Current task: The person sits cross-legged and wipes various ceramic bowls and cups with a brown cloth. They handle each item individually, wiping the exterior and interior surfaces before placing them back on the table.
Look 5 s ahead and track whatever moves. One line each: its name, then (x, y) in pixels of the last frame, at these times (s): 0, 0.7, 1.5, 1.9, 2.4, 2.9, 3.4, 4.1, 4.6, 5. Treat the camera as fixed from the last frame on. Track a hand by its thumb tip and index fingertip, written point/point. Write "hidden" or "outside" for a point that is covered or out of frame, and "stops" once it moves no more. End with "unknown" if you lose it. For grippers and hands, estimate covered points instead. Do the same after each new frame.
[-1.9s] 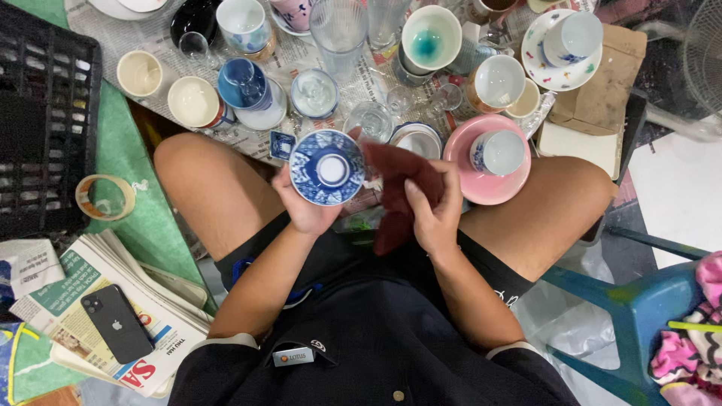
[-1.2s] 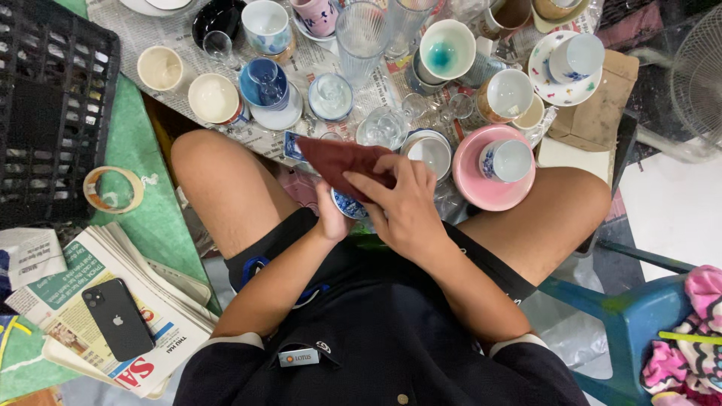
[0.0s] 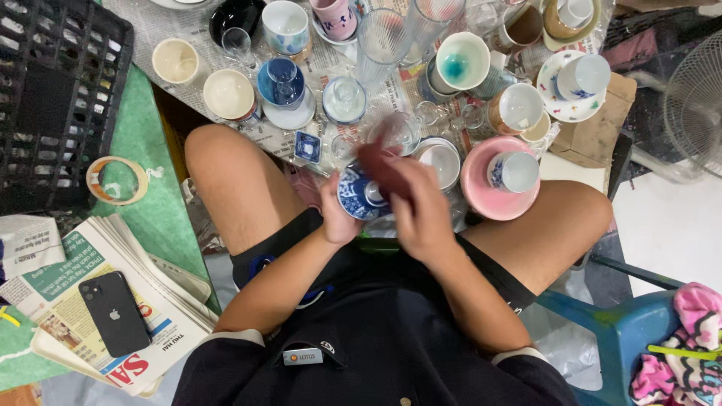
reddish-brown cloth: (384, 167) (348, 201) (332, 204) (430, 153) (382, 177) (359, 201) (367, 194) (389, 173) (380, 187) (358, 196)
blue-and-white patterned small bowl: (363, 191) (342, 157) (344, 158) (377, 182) (370, 200) (372, 166) (351, 167) (368, 193) (339, 167) (356, 157)
left hand: (332, 167)/(381, 148) (312, 168)/(368, 165) (302, 155)/(360, 124) (345, 161)/(383, 157) (356, 175)/(402, 185) (347, 161)/(397, 164) (317, 164)/(371, 139) (343, 172)/(372, 162) (299, 168)/(344, 131) (343, 174)/(363, 145)
right hand: (400, 198)/(398, 167) (362, 233)/(357, 208) (379, 224)/(356, 196) (449, 167)/(462, 142) (410, 192)/(402, 169) (363, 233)/(365, 212) (370, 205)/(375, 164) (395, 181)/(392, 153) (369, 194)/(381, 176) (356, 205)/(357, 180)

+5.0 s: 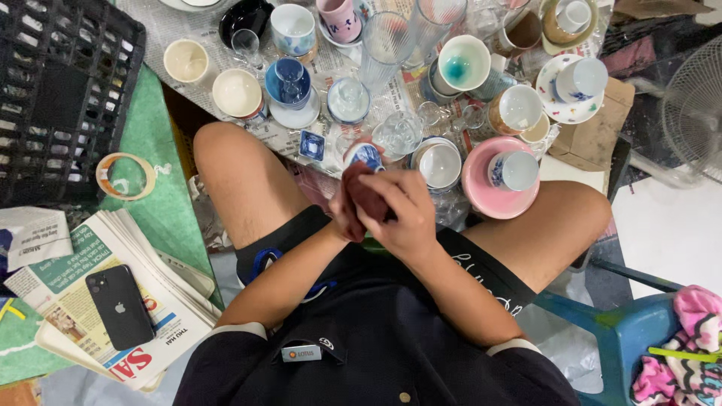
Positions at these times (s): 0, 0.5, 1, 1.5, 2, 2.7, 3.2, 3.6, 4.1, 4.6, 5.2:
reddish-brown cloth: (365, 195) (356, 215) (398, 201) (396, 184) (370, 203) (382, 204) (393, 176) (382, 185) (372, 221) (364, 199) (360, 182)
blue-and-white patterned small bowl: (362, 159) (346, 169) (362, 173) (370, 197) (356, 163) (349, 169) (371, 194) (349, 171) (228, 60) outside outside
left hand: (349, 175)/(369, 147) (303, 165)/(357, 134) (324, 151)/(384, 141) (356, 165)/(390, 162) (328, 159)/(361, 135) (307, 163)/(359, 132) (349, 172)/(386, 168) (312, 159)/(357, 133) (186, 58)/(222, 8) outside outside
right hand: (362, 205)/(365, 180) (354, 223)/(352, 201) (393, 202)/(395, 180) (393, 177)/(393, 158) (359, 206)/(367, 188) (377, 201)/(385, 182) (393, 189)/(391, 165) (377, 229)/(362, 220) (388, 224)/(388, 195) (393, 160)/(362, 154) (382, 167)/(365, 150)

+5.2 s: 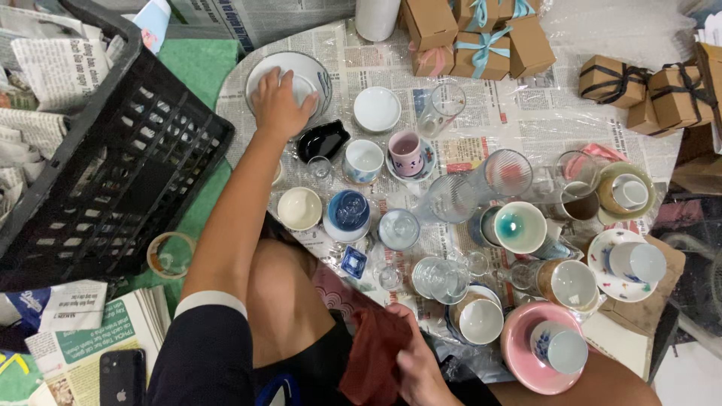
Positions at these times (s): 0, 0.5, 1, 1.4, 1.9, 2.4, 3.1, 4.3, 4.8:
reddish-brown cloth: (376, 352) (382, 366) (401, 355) (429, 338) (429, 355) (535, 347) (396, 335) (370, 326) (391, 363)
blue-and-white patterned small bowl: (293, 92) (271, 108) stops
small white bowl with blue exterior: (377, 108) (383, 111) (382, 91) (417, 335) (404, 339) (409, 326) (383, 302) hidden (385, 313)
left hand: (315, 98)/(289, 71) (379, 139)/(378, 83) (383, 121)/(375, 57) (385, 366)/(442, 298) (359, 331)/(426, 286) (383, 295)/(430, 291) (350, 290)/(409, 284) (368, 295)/(395, 272) (380, 349)/(408, 300)
right hand: (402, 348)/(386, 308) (415, 366)/(399, 334) (440, 333)/(416, 320) (465, 317)/(437, 296) (444, 354)/(443, 321) (545, 357)/(566, 342) (393, 384)/(400, 355) (359, 383)/(368, 338) (412, 388)/(440, 343)

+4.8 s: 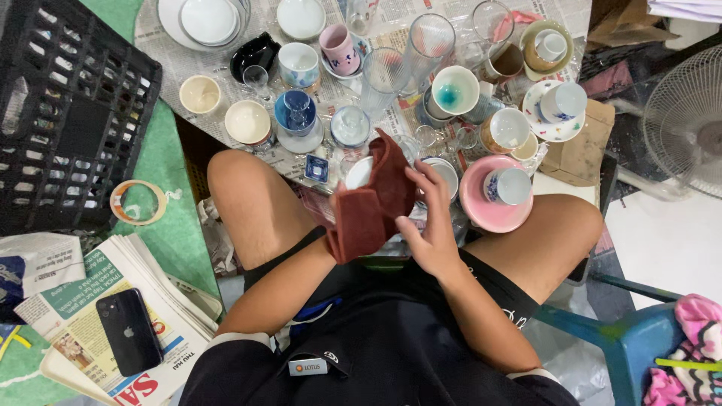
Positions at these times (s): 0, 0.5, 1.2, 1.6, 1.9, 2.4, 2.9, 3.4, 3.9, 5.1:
reddish-brown cloth: (372, 203) (400, 197) (468, 202) (436, 212) (452, 212) (437, 211) (349, 203) (360, 200) (344, 229) (394, 212)
small white bowl with blue exterior: (361, 177) (378, 205) (382, 194) (377, 205) (376, 213) (387, 213) (380, 187) (373, 189) (364, 192) (376, 202)
left hand: (363, 207)/(382, 172) (367, 208)/(392, 167) (350, 187)/(396, 165) (334, 189)/(410, 182) (332, 198)/(406, 191) (361, 186)/(399, 181) (370, 188)/(389, 183) (361, 184)/(386, 171) (327, 187)/(388, 171) (381, 209)/(389, 199)
right hand: (395, 219)/(410, 173) (410, 210)/(416, 200) (517, 200)/(514, 199) (484, 208)/(486, 209) (489, 206)/(488, 206) (476, 214)/(470, 210) (364, 243)/(351, 199) (375, 224)/(379, 181) (374, 251)/(354, 222) (401, 213)/(410, 186)

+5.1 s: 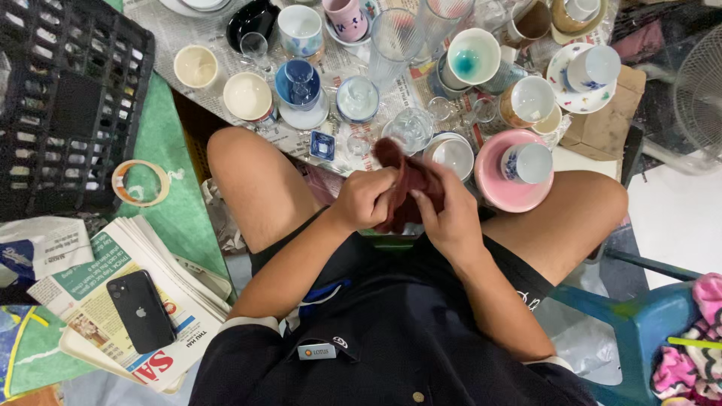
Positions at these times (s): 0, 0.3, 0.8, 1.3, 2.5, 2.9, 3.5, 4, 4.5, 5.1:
reddish-brown cloth: (406, 189) (408, 193) (421, 203) (419, 204) (430, 202) (419, 207) (413, 198) (437, 211) (422, 221) (502, 151)
small white bowl with blue exterior: (388, 180) (391, 183) (395, 196) (412, 191) (404, 194) (414, 189) (397, 184) (433, 191) (417, 192) (391, 166)
left hand: (392, 185)/(402, 175) (392, 178)/(401, 169) (406, 202)/(398, 188) (410, 188)/(398, 196) (414, 196)/(407, 186) (406, 182)/(399, 192) (400, 181)/(397, 184) (437, 228)/(427, 164) (432, 230)/(432, 155) (361, 167)/(411, 128)
right hand: (414, 191)/(425, 162) (424, 189)/(428, 178) (438, 201)/(442, 180) (436, 195)/(441, 177) (438, 194)/(445, 184) (428, 201)/(437, 188) (429, 194)/(436, 181) (440, 181)/(423, 174) (413, 205)/(405, 174) (530, 167)/(541, 151)

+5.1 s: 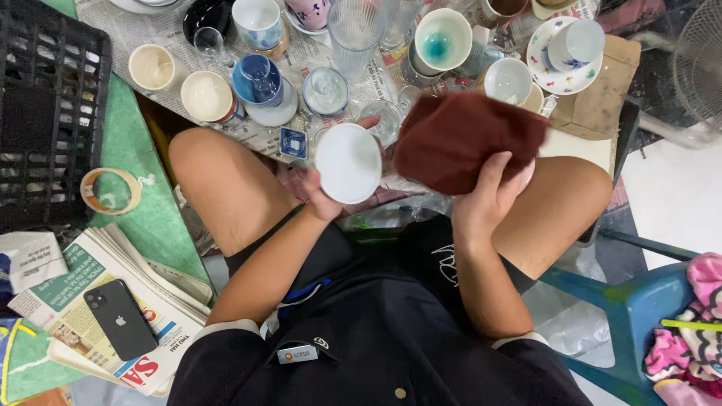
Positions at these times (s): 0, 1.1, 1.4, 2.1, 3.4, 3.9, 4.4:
reddish-brown cloth: (468, 141) (311, 173) (336, 154) (324, 167) (356, 176) (379, 175) (381, 167)
small white bowl with blue exterior: (347, 164) hidden hidden hidden hidden (362, 171) (369, 149)
left hand: (310, 168)/(371, 122) (273, 163)/(323, 129) (314, 165)/(353, 131) (338, 160)/(355, 138) (353, 150)/(394, 146) (386, 209)/(359, 128) (374, 183)/(390, 129)
right hand: (496, 158)/(510, 139) (332, 237)/(312, 193) (329, 211)/(337, 142) (329, 232)/(321, 179) (385, 191)/(372, 189) (385, 197)/(385, 190) (393, 194)/(389, 183)

